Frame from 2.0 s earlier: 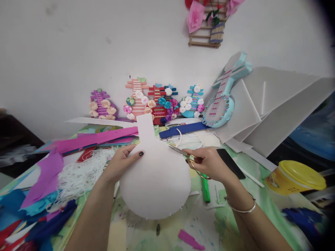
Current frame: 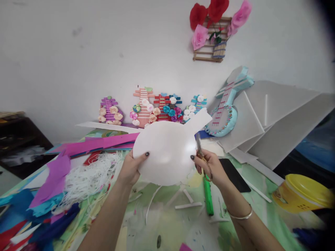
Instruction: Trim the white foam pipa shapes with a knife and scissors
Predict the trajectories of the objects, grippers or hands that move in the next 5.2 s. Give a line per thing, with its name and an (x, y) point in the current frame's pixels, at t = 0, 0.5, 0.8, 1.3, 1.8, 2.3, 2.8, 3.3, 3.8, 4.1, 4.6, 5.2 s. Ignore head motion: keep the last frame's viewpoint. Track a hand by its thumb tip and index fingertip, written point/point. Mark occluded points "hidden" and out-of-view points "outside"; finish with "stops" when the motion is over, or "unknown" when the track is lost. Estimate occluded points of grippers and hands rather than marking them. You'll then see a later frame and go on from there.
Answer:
white foam pipa cutout: (167, 151) (144, 178) (144, 178) (144, 179) (144, 178) (144, 179) (143, 185) (143, 185) (143, 183) stops
gold-handled scissors: (201, 154) (206, 169) (203, 175) (202, 177) (202, 176) (209, 170) (205, 177) (203, 175) stops
left hand: (149, 154)/(147, 145) (127, 156)/(127, 147) (128, 156)/(127, 146) (129, 155)/(127, 146) (129, 154)/(128, 146) (128, 154)/(127, 145) (131, 159)/(131, 149) (131, 158)/(130, 148) (132, 157)/(132, 148) stops
right hand: (192, 158)/(196, 163) (207, 183)/(205, 169) (205, 187)/(200, 176) (206, 190)/(196, 174) (204, 187)/(197, 175) (209, 182)/(201, 164) (211, 181)/(198, 173) (207, 179)/(195, 171) (205, 179)/(194, 171) stops

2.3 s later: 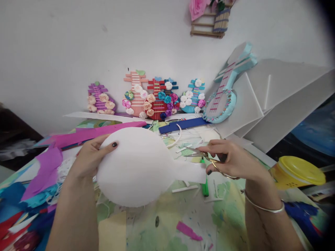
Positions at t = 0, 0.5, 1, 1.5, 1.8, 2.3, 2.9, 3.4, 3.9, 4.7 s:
white foam pipa cutout: (139, 167) (138, 173) (138, 173) (138, 172) (138, 171) (138, 170) (139, 170) (147, 170) (157, 175) (160, 175)
gold-handled scissors: (205, 155) (201, 162) (199, 161) (198, 161) (198, 160) (198, 159) (198, 160) (195, 150) (190, 153) (193, 152)
left hand: (119, 143)/(118, 134) (122, 148)/(123, 138) (122, 147)/(122, 137) (124, 146)/(124, 137) (123, 146)/(123, 136) (124, 145)/(122, 136) (124, 144)/(122, 136) (132, 145)/(130, 138) (144, 151)/(143, 144) (145, 150)/(144, 143)
right hand: (206, 167)/(197, 150) (207, 167)/(194, 159) (204, 165)/(191, 158) (202, 164)/(191, 157) (202, 165)/(191, 156) (201, 164)/(190, 157) (201, 166)/(191, 158) (193, 158)/(187, 143) (185, 166)/(184, 147) (186, 163)/(185, 148)

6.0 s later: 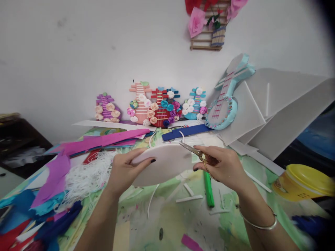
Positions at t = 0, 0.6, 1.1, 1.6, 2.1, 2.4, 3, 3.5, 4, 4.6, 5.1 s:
white foam pipa cutout: (163, 165) (161, 147) (169, 135) (169, 143) (166, 154) (171, 163) (179, 182) (177, 178) (166, 152) (163, 153) (165, 155)
gold-handled scissors: (200, 155) (201, 155) (200, 150) (203, 147) (201, 150) (204, 146) (189, 141) (207, 144) (217, 141) (202, 148) (197, 151)
left hand: (150, 159)/(150, 153) (157, 162)/(165, 157) (180, 172)/(187, 162) (148, 147)/(142, 137) (146, 147)/(146, 141) (148, 150)/(150, 142) (155, 155)/(158, 147) (161, 158)/(162, 154) (149, 148)/(149, 142) (146, 149)/(148, 145) (150, 155)/(151, 148)
right hand: (194, 166)/(194, 148) (191, 155)/(190, 147) (192, 149)/(192, 149) (196, 151)/(196, 150) (195, 152)/(194, 153) (199, 147)/(193, 149) (188, 164)/(189, 163) (198, 148)/(199, 142) (205, 144)/(209, 139) (193, 150)/(195, 145) (188, 153)/(190, 149)

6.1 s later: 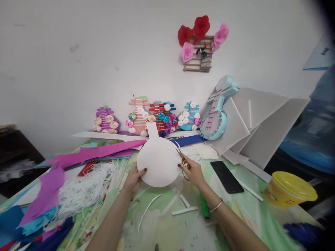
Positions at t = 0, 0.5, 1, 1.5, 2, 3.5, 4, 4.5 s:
white foam pipa cutout: (159, 160) (159, 160) (158, 159) (154, 156) (158, 156) (151, 149) (157, 151) (157, 153)
gold-handled scissors: (183, 160) (184, 162) (187, 161) (183, 163) (184, 162) (184, 165) (181, 170) (180, 170)
left hand: (148, 169)/(144, 159) (148, 169)/(145, 159) (146, 168)/(143, 159) (145, 166)/(142, 158) (149, 167)/(145, 159) (148, 164)/(142, 155) (155, 168)/(151, 159) (156, 169)/(151, 160)
right hand: (181, 165)/(181, 154) (181, 166)/(181, 155) (185, 164)/(184, 155) (182, 168)/(181, 157) (184, 166)/(184, 156) (181, 167)/(183, 167) (176, 169)/(178, 173) (177, 170)/(178, 174)

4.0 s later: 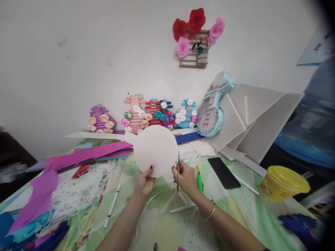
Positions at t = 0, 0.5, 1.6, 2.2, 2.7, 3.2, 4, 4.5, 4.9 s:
white foam pipa cutout: (154, 150) (154, 152) (152, 149) (133, 191) (151, 166) (149, 155) (150, 155) (150, 155) (151, 158)
gold-handled scissors: (178, 168) (178, 168) (179, 168) (181, 166) (190, 159) (187, 154) (183, 156) (186, 155) (186, 158)
right hand: (174, 167)/(176, 172) (174, 169)/(176, 172) (172, 168)/(177, 171) (173, 167)/(171, 167) (182, 160)/(183, 158) (184, 159)/(183, 153) (183, 161)/(182, 149) (187, 159)/(185, 150) (185, 161)/(185, 156)

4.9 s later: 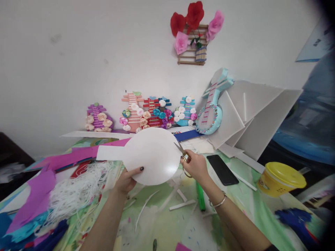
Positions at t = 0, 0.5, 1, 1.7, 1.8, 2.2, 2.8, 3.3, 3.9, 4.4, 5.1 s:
white foam pipa cutout: (150, 156) (150, 158) (150, 158) (148, 158) (149, 158) (152, 161) (152, 162) (151, 157) (149, 150) (145, 150) (153, 172)
gold-handled scissors: (185, 155) (186, 155) (186, 156) (187, 155) (186, 155) (186, 155) (190, 153) (186, 155) (179, 161) (183, 157) (184, 161)
left hand: (143, 167)/(140, 154) (142, 168)/(142, 155) (142, 168)/(141, 155) (140, 168)/(140, 155) (140, 169)/(141, 155) (142, 171)/(143, 157) (143, 170)/(143, 155) (142, 163)/(141, 156) (141, 160)/(138, 153) (136, 157)/(135, 154) (136, 168)/(136, 164)
right hand: (184, 159)/(183, 154) (184, 156)/(185, 157) (183, 157)/(186, 158) (183, 156)/(185, 159) (183, 157)/(185, 159) (184, 158)/(185, 160) (184, 151)/(185, 156) (180, 157)/(181, 158) (172, 162)/(174, 164) (177, 159)/(178, 157) (186, 169)/(178, 167)

